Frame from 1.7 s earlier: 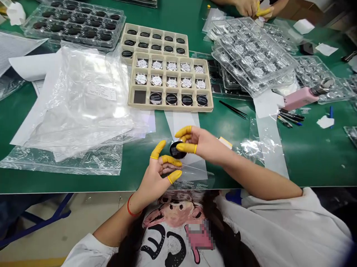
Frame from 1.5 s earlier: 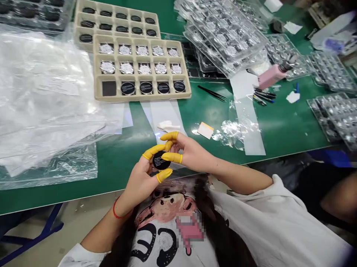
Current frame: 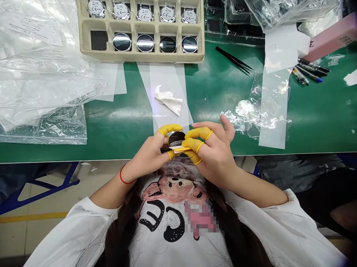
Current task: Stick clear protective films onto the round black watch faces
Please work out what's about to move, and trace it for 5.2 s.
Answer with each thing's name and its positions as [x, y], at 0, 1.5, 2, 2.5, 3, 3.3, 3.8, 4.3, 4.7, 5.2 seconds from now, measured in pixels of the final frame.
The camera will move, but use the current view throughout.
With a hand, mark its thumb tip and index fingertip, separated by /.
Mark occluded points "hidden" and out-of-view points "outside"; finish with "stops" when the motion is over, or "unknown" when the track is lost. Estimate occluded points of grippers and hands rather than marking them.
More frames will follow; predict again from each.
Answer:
round black watch face: [176, 141] [151, 85] [97, 41] stops
round black watch face: [96, 8] [96, 8] [96, 8] [125, 68] [155, 128] [166, 135] [191, 143] [165, 134] [160, 131] [163, 131]
crumpled white wiping cloth: [169, 101] [169, 101] [169, 101] [169, 101] [169, 101] [169, 101] [169, 101] [169, 101] [159, 137] [158, 143]
small white and yellow scraper card: [178, 149] hidden hidden hidden [214, 110] stops
clear sheet of printed protective films: hidden [175, 149] [166, 149] [167, 150] [169, 152] [173, 153] [179, 154] [184, 155] [174, 164] [171, 163]
left hand: [179, 153]/[181, 130] [160, 137]/[151, 110] [153, 136]/[159, 123] [153, 136]/[159, 123] [164, 139]/[146, 103] [178, 148]/[172, 120] [196, 153]/[195, 129] [174, 143]/[163, 124] [172, 145]/[161, 123] [174, 146]/[164, 122]
right hand: [187, 145]/[182, 148] [147, 79]/[143, 66] [100, 8]/[97, 13] [82, 25]/outside [150, 126]/[150, 118] [168, 138]/[167, 139] [210, 130]/[210, 134] [181, 100]/[178, 96] [162, 138]/[161, 136] [164, 140]/[162, 141]

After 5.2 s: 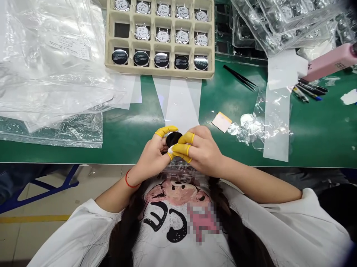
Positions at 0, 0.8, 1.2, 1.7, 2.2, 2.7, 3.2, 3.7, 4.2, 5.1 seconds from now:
round black watch face: [173, 139] [149, 132] [165, 144] [177, 145] stops
crumpled white wiping cloth: [171, 151] [184, 121] stops
small white and yellow scraper card: [222, 122] [222, 122] [222, 122] [222, 122] [222, 122] [222, 122] [222, 122] [222, 122] [212, 126] [180, 154]
clear sheet of printed protective films: [181, 171] [184, 149] [197, 155] [198, 158] [194, 166] [194, 166] [192, 166] [193, 164] [195, 165] [186, 171]
round clear film with white text: hidden hidden hidden [196, 127] [179, 146] stops
left hand: [185, 154]/[175, 131] [163, 142]/[145, 120] [179, 153]/[166, 135] [184, 157]/[179, 135] [184, 156]/[181, 134] [183, 156]/[181, 134] [184, 156]/[180, 134] [183, 154]/[180, 134] [184, 154]/[181, 135] [185, 157]/[183, 136]
right hand: [176, 149]/[173, 149] [204, 146]/[203, 122] [204, 139]/[202, 132] [199, 125]/[202, 128] [179, 142]/[186, 142] [178, 139]/[185, 141] [182, 137]/[185, 142] [198, 130]/[200, 124] [212, 130]/[209, 127] [192, 151]/[180, 150]

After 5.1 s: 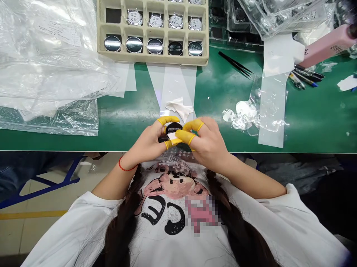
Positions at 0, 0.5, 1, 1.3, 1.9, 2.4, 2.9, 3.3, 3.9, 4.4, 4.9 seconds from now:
round black watch face: [174, 131] [173, 130] [171, 126] [159, 91] [112, 14] stops
round black watch face: [134, 18] [134, 18] [134, 18] [134, 18] [134, 18] [144, 66] [153, 114] [165, 125] [165, 129] [168, 126] [170, 126]
crumpled white wiping cloth: [180, 108] [180, 108] [180, 108] [180, 108] [180, 108] [180, 108] [180, 108] [180, 108] [180, 108] [178, 114] [166, 132]
small white and yellow scraper card: [175, 138] [189, 136] [220, 110] stops
clear sheet of printed protective films: [181, 156] [184, 155] [187, 150] [171, 141] [166, 141] [163, 150] [184, 146] [186, 148] [190, 152] [179, 157] [177, 153]
round clear film with white text: [174, 131] [173, 131] [171, 126] [159, 91] [112, 14] stops
left hand: [180, 143]/[178, 122] [180, 141]/[176, 121] [177, 136]/[176, 118] [157, 123]/[151, 104] [152, 127]/[158, 117] [152, 124]/[152, 116] [175, 127]/[155, 96] [184, 135]/[173, 108] [179, 136]/[166, 116] [177, 136]/[167, 116] [179, 139]/[169, 117]
right hand: [186, 135]/[176, 135] [196, 138]/[190, 132] [192, 113]/[185, 112] [153, 86]/[153, 81] [131, 8]/[130, 14] [124, 2]/outside [157, 110]/[153, 103] [180, 125]/[173, 126] [246, 105]/[247, 92] [174, 115]/[173, 115] [169, 132]/[167, 131]

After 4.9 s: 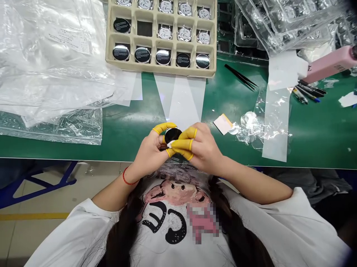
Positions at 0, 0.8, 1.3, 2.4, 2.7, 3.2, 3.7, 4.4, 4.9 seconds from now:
round black watch face: [173, 136] [171, 134] [171, 133] [173, 134] [155, 129] [157, 137] [159, 134] [180, 141] [179, 141]
crumpled white wiping cloth: [171, 144] [188, 122] [180, 135] [185, 140] [194, 112] stops
clear sheet of printed protective films: [181, 166] [191, 163] [189, 166] [188, 164] [183, 150] [188, 150] [190, 152] [193, 165] [193, 164]
left hand: [184, 151]/[174, 128] [187, 146]/[169, 125] [188, 149]/[172, 126] [187, 149]/[173, 127] [174, 138]/[154, 119] [171, 149]/[163, 128] [174, 147]/[162, 123] [188, 153]/[181, 132] [188, 153]/[181, 132]
right hand: [174, 145]/[172, 143] [199, 119]/[195, 115] [187, 133]/[178, 132] [191, 141]/[183, 144] [202, 147]/[204, 122] [205, 143]/[201, 121] [214, 140]/[217, 142] [183, 138]/[190, 139] [180, 138]/[187, 138]

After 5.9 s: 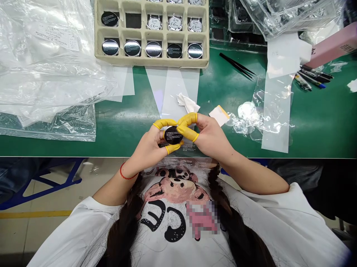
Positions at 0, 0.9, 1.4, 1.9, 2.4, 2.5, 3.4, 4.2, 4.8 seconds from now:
round black watch face: [173, 135] [172, 135] [175, 136] [175, 136] [174, 135] [174, 135] [185, 140] [184, 131] [161, 54]
small white and yellow scraper card: [219, 116] [182, 135] [183, 126] [182, 150] [224, 112] [219, 114] stops
clear sheet of printed protective films: [189, 158] [184, 164] [188, 161] [184, 166] [192, 161] [188, 161] [197, 172] [192, 174] [173, 137]
round clear film with white text: [173, 136] [172, 135] [175, 136] [175, 136] [174, 135] [174, 135] [185, 140] [184, 131] [161, 54]
left hand: [182, 147]/[175, 126] [183, 150]/[176, 125] [182, 149]/[178, 126] [183, 151]/[179, 128] [183, 148]/[177, 126] [183, 147]/[176, 126] [195, 156]/[190, 131] [199, 154]/[187, 119] [167, 116]/[158, 94]
right hand: [171, 128]/[178, 131] [177, 139]/[175, 136] [184, 129]/[178, 126] [189, 147]/[183, 150] [226, 113]/[226, 102] [219, 113]/[222, 105] [185, 156]/[186, 142] [182, 144]/[179, 132] [146, 46]/[155, 55]

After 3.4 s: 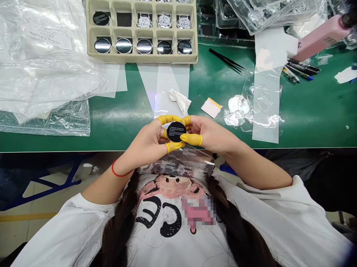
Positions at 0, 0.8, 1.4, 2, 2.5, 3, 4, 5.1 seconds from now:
round black watch face: [176, 132] [174, 122] [148, 48] [123, 21] stops
round black watch face: [144, 22] [144, 22] [144, 22] [144, 22] [136, 40] [165, 116] [165, 124] [166, 125]
crumpled white wiping cloth: [180, 101] [180, 101] [180, 101] [180, 101] [180, 101] [176, 104] [168, 110] [177, 118]
clear sheet of printed protective films: [187, 161] [182, 162] [163, 128] [164, 125] [159, 130] [185, 141] [185, 143] [183, 145]
round clear film with white text: [176, 132] [174, 122] [148, 48] [123, 21] stops
left hand: [185, 146]/[181, 123] [187, 142]/[176, 111] [157, 108]/[149, 88] [151, 109]/[153, 99] [122, 81]/[146, 89] [179, 127]/[168, 96] [173, 133]/[165, 117] [175, 132]/[168, 118]
right hand: [174, 144]/[177, 133] [171, 133]/[168, 123] [133, 41]/[143, 50] [143, 18]/[140, 16] [132, 46]/[132, 37] [165, 113]/[162, 112] [171, 106]/[166, 104] [183, 118]/[173, 119]

